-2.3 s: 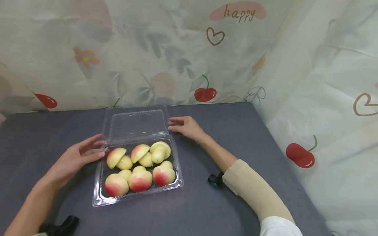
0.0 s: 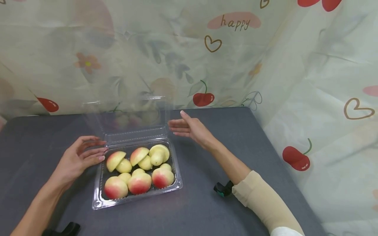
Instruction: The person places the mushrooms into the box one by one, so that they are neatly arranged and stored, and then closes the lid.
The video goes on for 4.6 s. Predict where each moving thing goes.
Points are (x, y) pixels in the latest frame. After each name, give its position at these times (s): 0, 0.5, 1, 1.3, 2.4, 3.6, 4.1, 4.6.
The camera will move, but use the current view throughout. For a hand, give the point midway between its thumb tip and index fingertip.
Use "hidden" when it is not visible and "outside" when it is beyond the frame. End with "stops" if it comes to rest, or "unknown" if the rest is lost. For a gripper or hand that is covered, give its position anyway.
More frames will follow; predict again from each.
clear plastic clamshell box with hinged lid: (135, 156) (135, 158) (135, 159) (137, 163) (138, 171) stops
left hand: (106, 147) (106, 148) (97, 141) (93, 141) (101, 151) (106, 162) (106, 175) (106, 180)
right hand: (175, 118) (174, 122) (174, 124) (174, 125) (176, 137) (178, 158) (179, 164) (179, 165)

